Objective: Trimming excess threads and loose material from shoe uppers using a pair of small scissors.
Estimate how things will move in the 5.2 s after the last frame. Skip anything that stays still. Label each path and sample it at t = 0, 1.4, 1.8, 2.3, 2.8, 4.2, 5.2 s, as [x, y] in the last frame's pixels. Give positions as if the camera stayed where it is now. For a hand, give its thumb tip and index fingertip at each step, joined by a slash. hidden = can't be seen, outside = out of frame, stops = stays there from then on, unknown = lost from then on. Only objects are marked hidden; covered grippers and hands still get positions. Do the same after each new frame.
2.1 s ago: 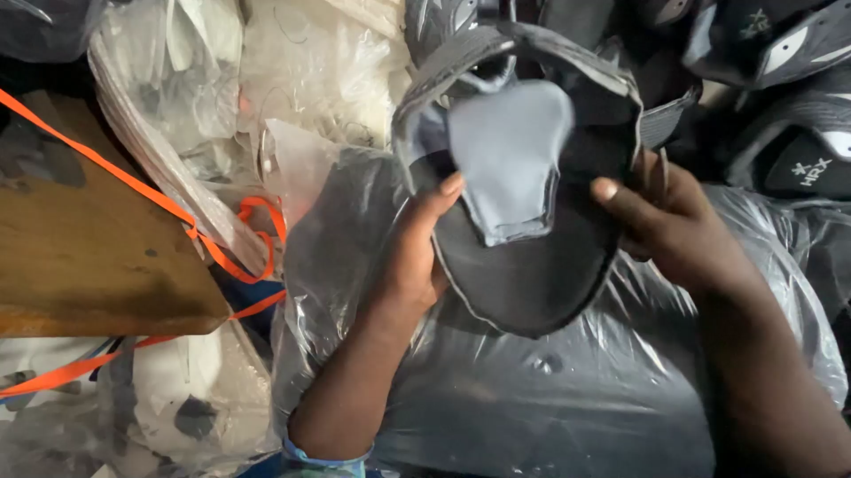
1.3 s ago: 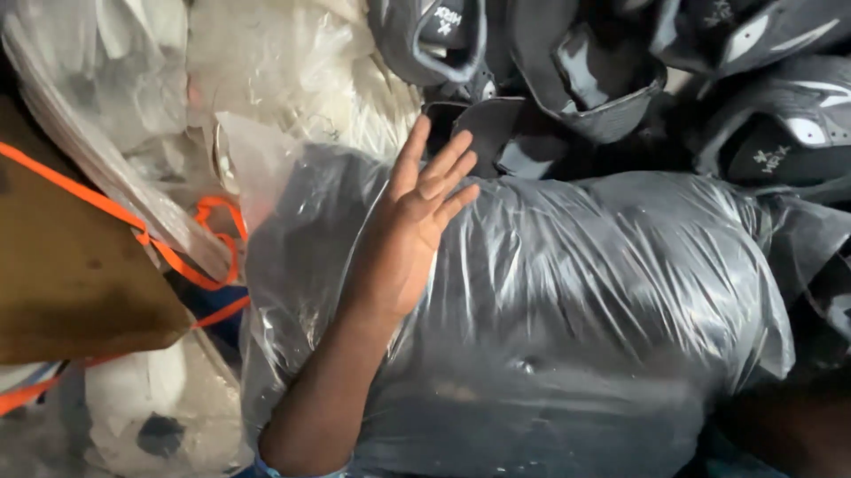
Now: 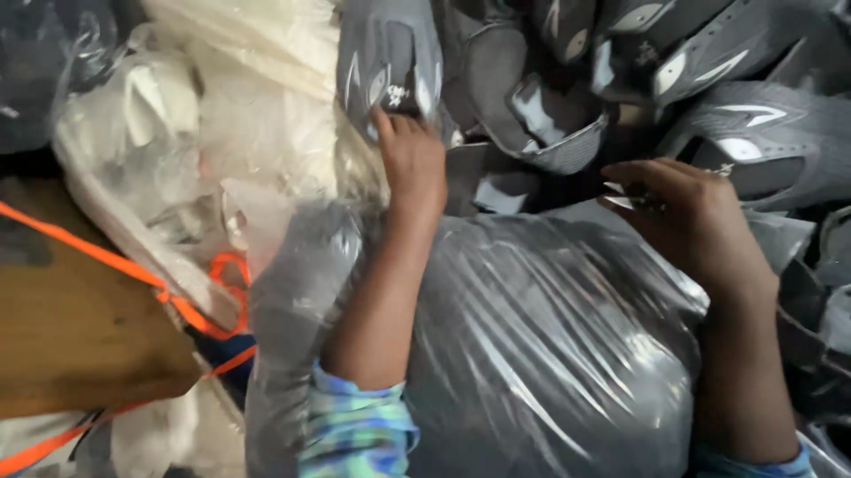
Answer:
gray shoe upper: [390, 64] [489, 207] [388, 186] [379, 201] [374, 266] [477, 228] [474, 231]
small thread snips: [629, 197] [567, 35] [492, 108] [478, 125] hidden [566, 221] [495, 259]
left hand: [431, 140]/[426, 120] [581, 312]/[572, 309] [435, 263]/[395, 257] [382, 266]/[349, 247] [357, 329]/[328, 295] [490, 268]/[489, 242] [493, 234]/[485, 226]
right hand: [610, 204]/[611, 173] [571, 41]/[573, 16] [499, 115]/[486, 87] [492, 141]/[471, 121] [475, 130]/[449, 103] [557, 250]/[558, 229] [513, 266]/[505, 241]

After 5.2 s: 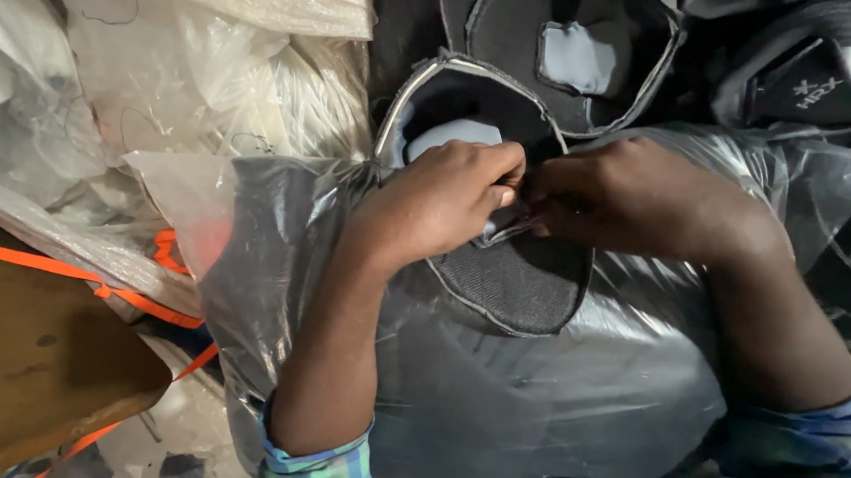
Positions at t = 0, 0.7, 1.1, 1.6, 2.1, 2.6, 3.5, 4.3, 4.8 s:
gray shoe upper: [489, 193] [475, 194] [475, 194] [475, 194] [475, 194] [470, 192] [485, 193] [601, 217] [602, 210]
small thread snips: [516, 226] [534, 223] [510, 232] [493, 230] [492, 234] [506, 236] [588, 116] [565, 155] [568, 159]
left hand: [513, 194]/[502, 184] [495, 277]/[465, 276] [468, 245]/[455, 248] [468, 231]/[455, 234] [343, 94]/[348, 98] [412, 145]/[370, 93] [388, 105]/[354, 133] [518, 124]/[487, 144] [523, 135]/[498, 147]
right hand: [542, 235]/[528, 200] [544, 241]/[528, 204] [516, 247]/[519, 211] [499, 251]/[503, 217] [510, 246]/[501, 220] [511, 254]/[505, 218] [564, 142]/[567, 120] [536, 175]/[550, 134] [544, 176]/[567, 147]

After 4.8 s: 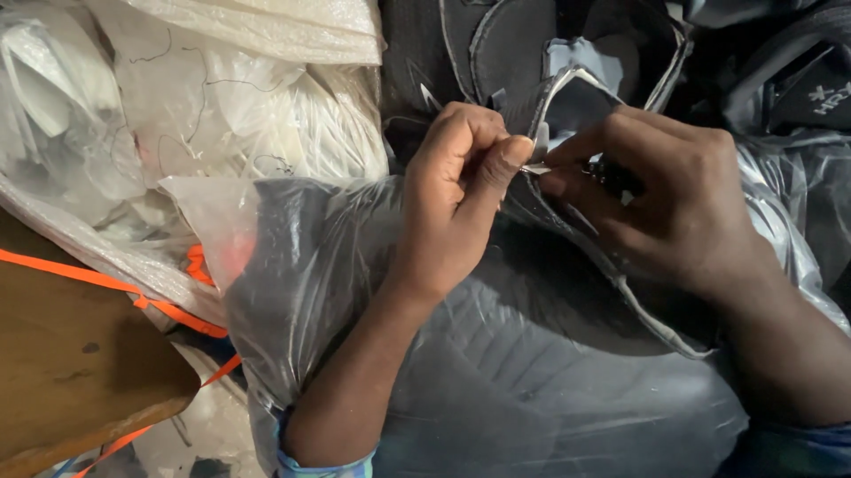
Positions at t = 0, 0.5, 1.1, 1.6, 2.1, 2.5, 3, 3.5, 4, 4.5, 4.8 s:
gray shoe upper: [605, 219] [594, 212] [589, 194] [468, 237] [433, 187] [441, 193] [441, 192] [450, 193] [432, 168] [511, 114] [555, 89]
small thread snips: [572, 170] [568, 157] [657, 18] [570, 138] [578, 165] [599, 93] [568, 181] [581, 163] [618, 95] [673, 88] [715, 56]
left hand: [524, 148]/[503, 159] [442, 113]/[451, 129] [522, 160]/[483, 73] [427, 152]/[433, 103] [542, 244]/[516, 210] [533, 193]/[509, 198] [521, 186]/[513, 186] [506, 167]/[503, 157] [519, 227]/[493, 155] [398, 118]/[407, 98] [492, 148]/[478, 67]
right hand: [550, 187]/[571, 158] [550, 178]/[565, 148] [649, 61]/[674, 27] [549, 173]/[543, 133] [548, 192]/[529, 110] [583, 128]/[574, 74] [559, 203]/[574, 171] [567, 183]/[579, 158] [592, 125]/[616, 91] [663, 70]/[640, 82] [663, 53]/[657, 34]

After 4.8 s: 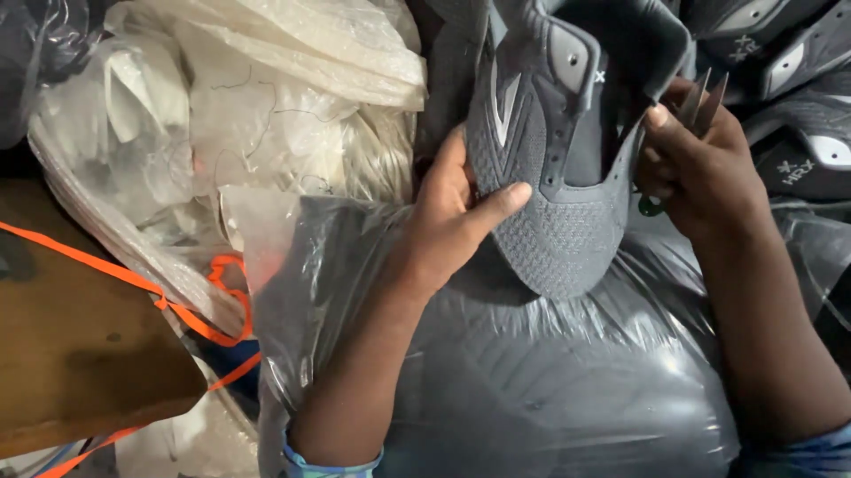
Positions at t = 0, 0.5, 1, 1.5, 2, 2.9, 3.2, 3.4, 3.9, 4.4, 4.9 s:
gray shoe upper: [565, 139] [557, 145] [533, 175] [526, 173] [535, 173] [534, 178] [541, 179] [541, 179] [528, 175] stops
small thread snips: [691, 126] [691, 124] [631, 167] [525, 201] [530, 201] [634, 111] [611, 139] [599, 148] [606, 160] [575, 202] [625, 134]
left hand: [513, 179]/[506, 117] [484, 195]/[469, 112] [499, 214]/[479, 194] [502, 195]/[491, 191] [509, 197]/[497, 200] [539, 242]/[542, 233] [529, 202]/[526, 200] [521, 184]/[519, 185] [550, 237]/[526, 196] [538, 196]/[530, 193] [426, 117]/[408, 109]
right hand: [651, 120]/[647, 106] [643, 117]/[654, 78] [595, 187]/[627, 121] [545, 222]/[525, 184] [553, 213]/[538, 191] [626, 141]/[626, 105] [610, 157]/[610, 128] [597, 172]/[599, 139] [598, 180]/[605, 150] [564, 221]/[573, 194] [596, 171]/[613, 123]

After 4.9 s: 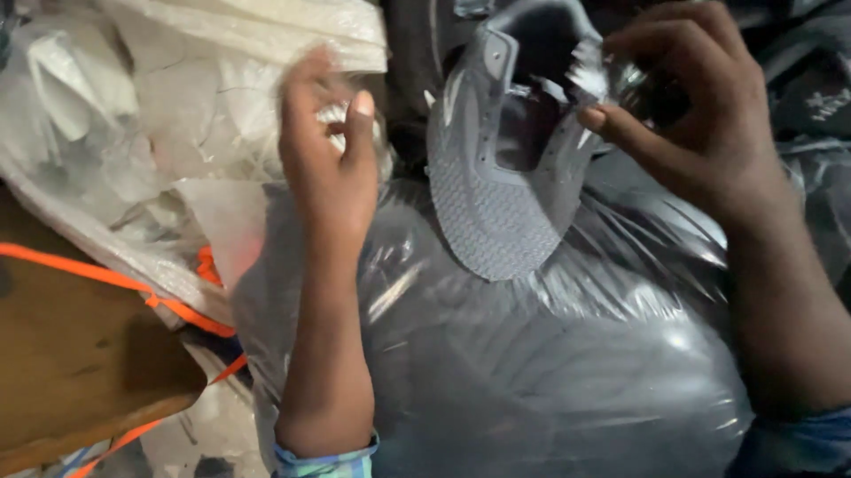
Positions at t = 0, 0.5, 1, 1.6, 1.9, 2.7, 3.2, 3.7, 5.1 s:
gray shoe upper: [512, 139] [512, 139] [512, 139] [581, 81] [573, 75] [590, 53] [589, 71] [624, 53] [506, 75]
small thread snips: [614, 80] [603, 96] [610, 84] [747, 82] [723, 94] [772, 91] [764, 104] [747, 108] [605, 242]
left hand: [373, 83]/[356, 75] [340, 96]/[342, 120] [369, 97]/[346, 67] [574, 221]/[572, 181] [518, 163]/[493, 100] [491, 149]/[499, 96] [566, 217]/[534, 199] [430, 142]/[428, 183] [471, 189]/[467, 111]
right hand: [581, 128]/[598, 67] [593, 122]/[600, 64] [608, 121]/[600, 63] [642, 116]/[665, 26] [627, 120]/[649, 56] [678, 113]/[700, 61] [715, 105]/[664, 58] [847, 3]/[766, 18] [615, 254]/[565, 174]

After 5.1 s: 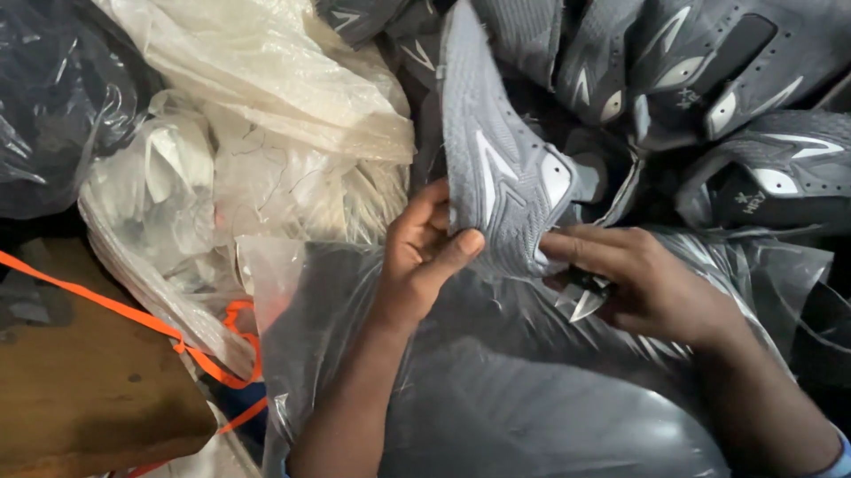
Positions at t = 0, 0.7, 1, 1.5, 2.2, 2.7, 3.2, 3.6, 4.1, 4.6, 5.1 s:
gray shoe upper: [505, 166] [520, 173] [498, 188] [493, 202] [498, 188] [501, 189] [527, 188] [539, 165] [455, 135] [505, 152] [531, 172]
small thread snips: [585, 292] [590, 234] [591, 252] [584, 225] [526, 245] [525, 247] [581, 203] [625, 172] [651, 166] [617, 185] [657, 157]
left hand: [479, 243]/[477, 189] [498, 230]/[491, 212] [445, 198]/[449, 204] [409, 197]/[434, 203] [477, 236]/[492, 233] [471, 234]/[495, 228] [479, 219]/[492, 213] [411, 183]/[340, 136] [401, 183]/[409, 166] [431, 188]/[437, 195] [453, 202]/[477, 193]
right hand: [596, 305]/[550, 236] [561, 254]/[565, 214] [559, 278]/[546, 246] [561, 253]/[558, 188] [529, 266]/[531, 227] [540, 262]/[534, 241] [558, 234]/[548, 174] [576, 199]/[592, 135] [617, 163]/[614, 125] [587, 188]/[564, 156] [620, 169]/[602, 119]

